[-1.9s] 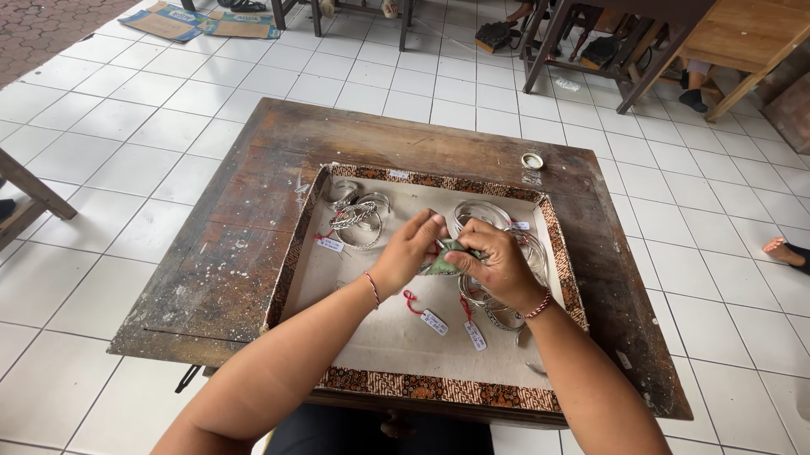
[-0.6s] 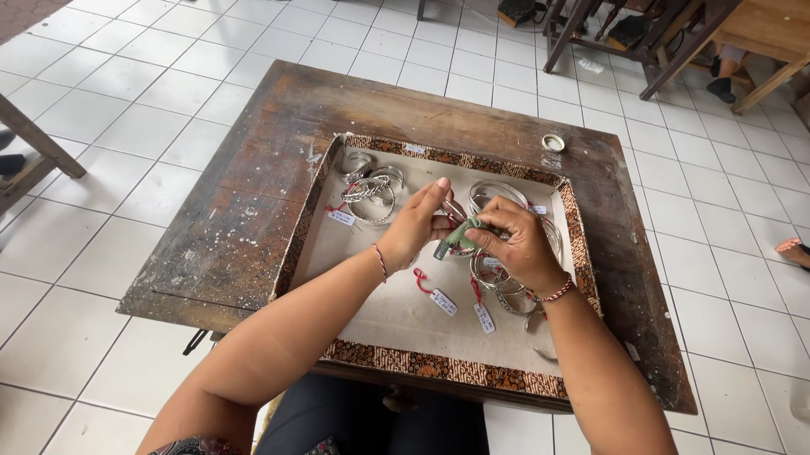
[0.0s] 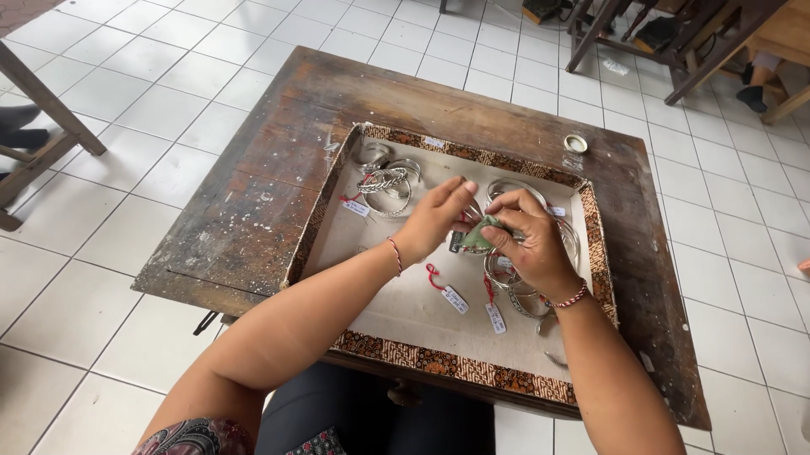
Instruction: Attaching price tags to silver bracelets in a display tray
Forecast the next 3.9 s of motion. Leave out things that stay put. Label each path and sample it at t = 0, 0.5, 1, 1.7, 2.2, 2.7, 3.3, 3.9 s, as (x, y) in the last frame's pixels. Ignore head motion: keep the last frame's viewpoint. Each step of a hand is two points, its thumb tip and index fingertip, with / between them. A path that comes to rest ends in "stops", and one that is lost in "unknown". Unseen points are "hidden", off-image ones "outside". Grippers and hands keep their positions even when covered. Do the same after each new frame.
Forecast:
left hand: (475, 182)/(476, 198) (471, 178)/(470, 200) (473, 184)/(473, 204) (487, 207)/(482, 221) (489, 209)/(477, 223) (488, 211)/(479, 226) (485, 207)/(481, 221) (484, 204)/(472, 225)

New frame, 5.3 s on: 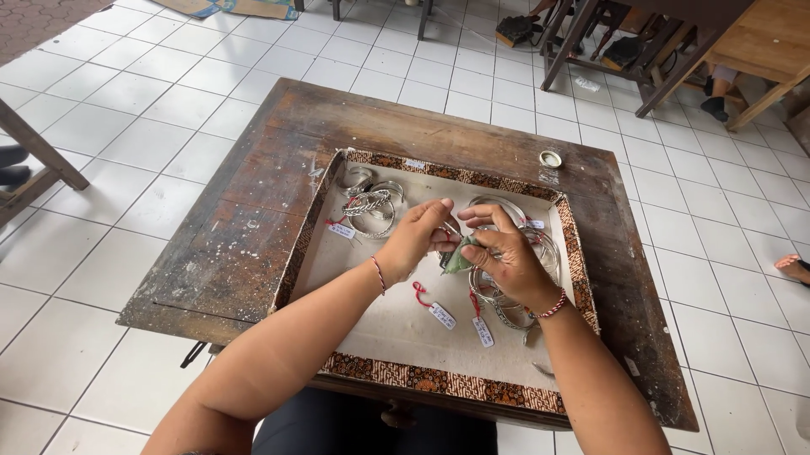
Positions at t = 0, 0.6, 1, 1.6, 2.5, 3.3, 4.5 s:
left hand: (452, 198)/(455, 220) (455, 205)/(456, 221) (450, 201)/(453, 219) (456, 203)/(452, 225) (466, 220)/(456, 239) (465, 226)/(460, 239) (441, 196)/(436, 225)

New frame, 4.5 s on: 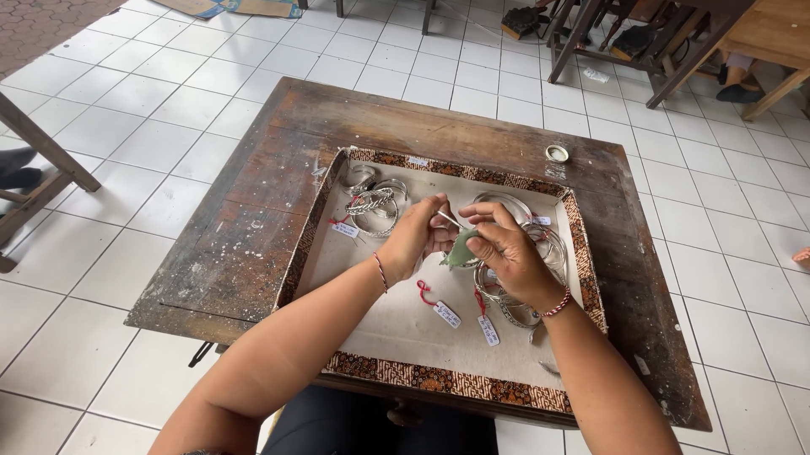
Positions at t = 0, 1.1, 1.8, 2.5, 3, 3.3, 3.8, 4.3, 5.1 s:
green polishing cloth: (462, 249) (466, 239) (467, 237) (468, 235) (470, 231) (474, 222) (471, 235) (473, 229) (497, 205)
left hand: (444, 193)/(439, 223) (454, 199)/(458, 215) (455, 196)/(451, 220) (452, 196)/(446, 218) (449, 192)/(447, 219) (443, 190)/(451, 202) (460, 208)/(459, 225) (460, 213)/(457, 226) (453, 198)/(459, 223)
right hand: (466, 239)/(469, 253) (474, 232)/(472, 244) (476, 231)/(472, 233) (479, 229)/(470, 234) (481, 228)/(473, 236) (477, 230)/(471, 223) (469, 235)/(466, 235) (471, 237)/(472, 232) (502, 212)/(503, 202)

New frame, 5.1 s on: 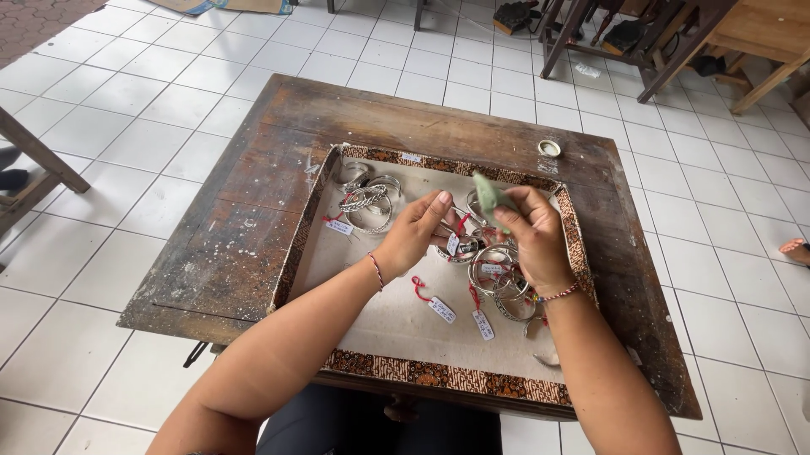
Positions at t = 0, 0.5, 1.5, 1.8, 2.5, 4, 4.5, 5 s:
green polishing cloth: (490, 200) (480, 207) (466, 231) (466, 220) (473, 216) (465, 210) stops
left hand: (447, 194)/(453, 218) (439, 184)/(441, 210) (455, 202)/(451, 230) (446, 195)/(461, 208) (449, 194)/(465, 192) (444, 201)/(444, 214) stops
right hand: (496, 207)/(496, 197) (484, 221)/(482, 193) (470, 218)/(469, 224) (480, 214)/(474, 220) (484, 211)/(483, 222) (481, 210)/(479, 217) stops

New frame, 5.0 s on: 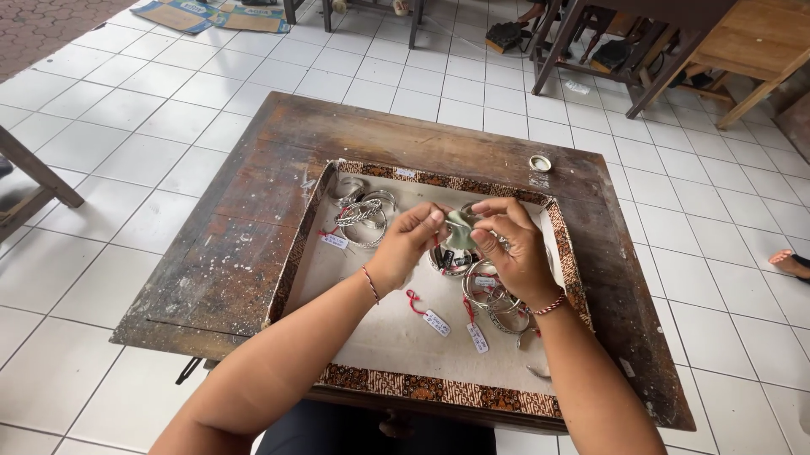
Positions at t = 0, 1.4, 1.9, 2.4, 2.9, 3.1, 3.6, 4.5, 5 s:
green polishing cloth: (459, 230) (462, 245) (459, 246) (461, 258) (467, 259) (468, 246) (463, 254) (454, 265) (453, 264)
left hand: (443, 211)/(446, 229) (446, 217)/(448, 242) (445, 215)/(446, 238) (456, 229)/(444, 256) (465, 236)/(451, 258) (441, 213)/(436, 239) (447, 212)/(450, 242) (464, 235)/(442, 258) (465, 240)/(444, 259)
right hand: (473, 229)/(473, 234) (473, 231)/(479, 250) (471, 232)/(477, 248) (465, 242)/(472, 256) (469, 237)/(470, 256) (485, 227)/(481, 250) (476, 234)/(477, 259) (458, 252)/(467, 266) (458, 251)/(462, 266)

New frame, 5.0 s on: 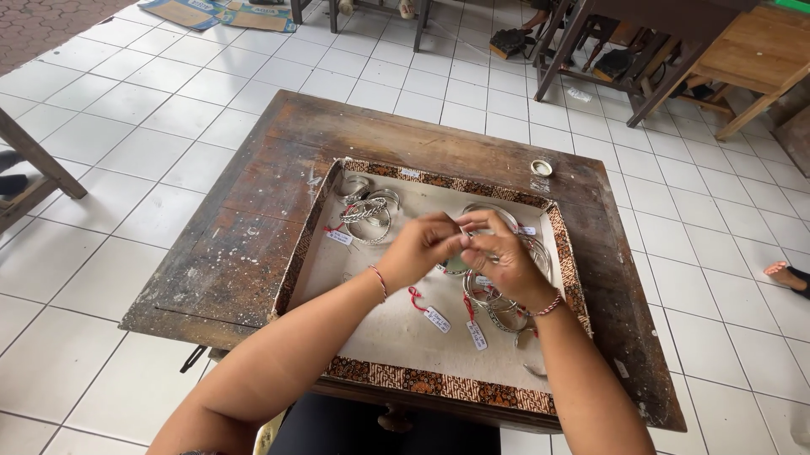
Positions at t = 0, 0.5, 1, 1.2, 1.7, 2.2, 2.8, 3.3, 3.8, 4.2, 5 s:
green polishing cloth: (456, 262) (457, 258) (458, 253) (453, 261) (473, 236) (465, 239) (463, 236) (469, 237) (462, 252) (468, 249) (476, 224)
left hand: (468, 239)/(447, 256) (466, 236)/(449, 251) (456, 217)/(435, 244) (465, 237)/(445, 256) (456, 221)/(458, 228) (453, 207)/(457, 230) (452, 205)/(467, 209) (448, 209)/(462, 224) (466, 232)/(453, 257) (466, 227)/(464, 246) (454, 228)/(457, 239)
right hand: (461, 248)/(465, 263) (461, 249)/(463, 262) (468, 247)/(474, 262) (459, 250)/(462, 266) (486, 229)/(488, 250) (480, 234)/(478, 254) (471, 239)/(476, 252) (479, 237)/(484, 253) (463, 247)/(472, 261) (469, 246)/(476, 263) (472, 232)/(478, 248)

